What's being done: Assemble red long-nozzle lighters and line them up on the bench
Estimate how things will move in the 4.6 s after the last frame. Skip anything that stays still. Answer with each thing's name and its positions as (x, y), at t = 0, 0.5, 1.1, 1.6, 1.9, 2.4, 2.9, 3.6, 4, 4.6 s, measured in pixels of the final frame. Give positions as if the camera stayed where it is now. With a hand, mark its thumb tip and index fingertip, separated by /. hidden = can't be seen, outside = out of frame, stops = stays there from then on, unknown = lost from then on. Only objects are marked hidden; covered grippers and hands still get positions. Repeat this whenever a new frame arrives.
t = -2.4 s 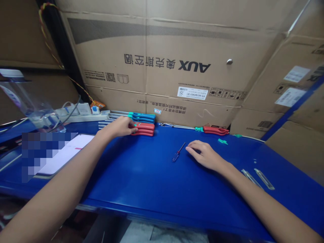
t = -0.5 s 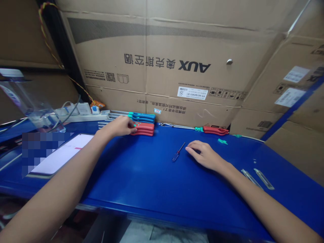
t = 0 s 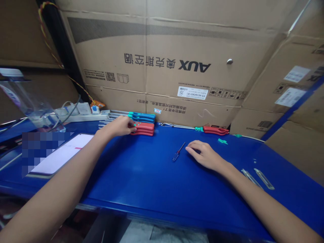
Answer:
red lighter casing half: (216, 130) (216, 130) (216, 130) (216, 130) (216, 130) (216, 130) (216, 130) (216, 130) (215, 129) (209, 126)
red lighter casing half: (216, 128) (216, 128) (216, 128) (216, 128) (216, 128) (216, 128) (216, 128) (216, 128) (215, 127) (209, 124)
left hand: (135, 130)/(131, 132) (136, 130)/(132, 131) (135, 130)/(132, 132) (135, 130)/(131, 132) (135, 130)/(131, 131) (135, 131)/(131, 131) (136, 130)/(132, 131) (138, 124)/(133, 125) (165, 146)/(166, 141) (174, 151)/(178, 142)

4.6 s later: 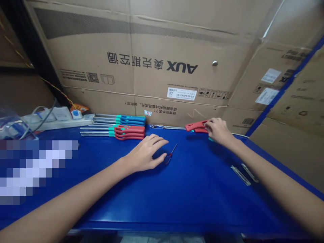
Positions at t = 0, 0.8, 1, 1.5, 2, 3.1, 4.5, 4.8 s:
small purple-handled screwdriver: (171, 155) (171, 155) (175, 146) (193, 101) (157, 123) (183, 147) (180, 154) (177, 161)
red lighter casing half: (199, 126) (153, 139) (151, 140) (153, 151) hidden (166, 171) (164, 178) (164, 180)
red lighter casing half: (199, 124) (156, 137) (155, 140) (156, 150) hidden (168, 164) (180, 144) (178, 147)
left hand: (166, 155)/(170, 144) (166, 146)/(160, 144) (168, 147)/(158, 151) (172, 159)/(159, 162) unknown
right hand: (206, 128)/(203, 128) (172, 151)/(164, 149) (167, 164)/(161, 163) (205, 68)/(197, 82) (150, 95)/(153, 115) (169, 162)/(166, 150) (177, 154)/(171, 151) (173, 161)/(161, 152)

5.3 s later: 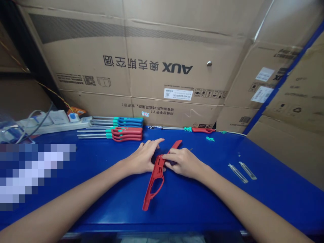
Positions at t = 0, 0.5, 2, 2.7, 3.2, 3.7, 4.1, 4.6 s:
small purple-handled screwdriver: (181, 157) (186, 154) (185, 147) (175, 163) (178, 157) (179, 155) (178, 158) (178, 160)
red lighter casing half: (155, 179) (158, 163) (166, 164) stops
red lighter casing half: (175, 146) (175, 146) (171, 141) (168, 144) (160, 148) (163, 152) (164, 155) (164, 157)
left hand: (164, 169)/(164, 141) (162, 164)/(160, 160) (157, 151)/(160, 151) (160, 150)/(162, 152) (152, 156)/(149, 156) (155, 158)/(156, 159) (158, 159)/(160, 160) (160, 159)/(160, 162)
right hand: (167, 162)/(162, 159) (174, 157)/(171, 155) (179, 148)/(174, 148) (169, 165)/(159, 151) (172, 160)/(170, 160) (174, 157)/(173, 158) (171, 159)/(168, 160) (171, 161)/(168, 163)

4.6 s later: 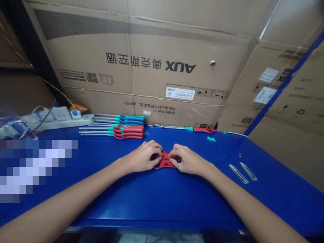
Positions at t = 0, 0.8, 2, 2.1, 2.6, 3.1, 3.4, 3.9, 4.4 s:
right hand: (172, 159)/(169, 161) (172, 159)/(171, 162) (172, 159)/(172, 162) (172, 159)/(172, 162) (172, 161)/(172, 163) (176, 157)/(174, 162) (178, 157)/(175, 160) (174, 162)/(175, 165) (178, 158)/(177, 161)

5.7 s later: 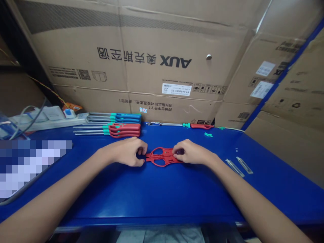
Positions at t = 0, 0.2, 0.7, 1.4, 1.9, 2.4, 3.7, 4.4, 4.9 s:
left hand: (141, 161)/(142, 158) (143, 161)/(143, 159) (146, 159)/(146, 160) (147, 157)/(147, 160) stops

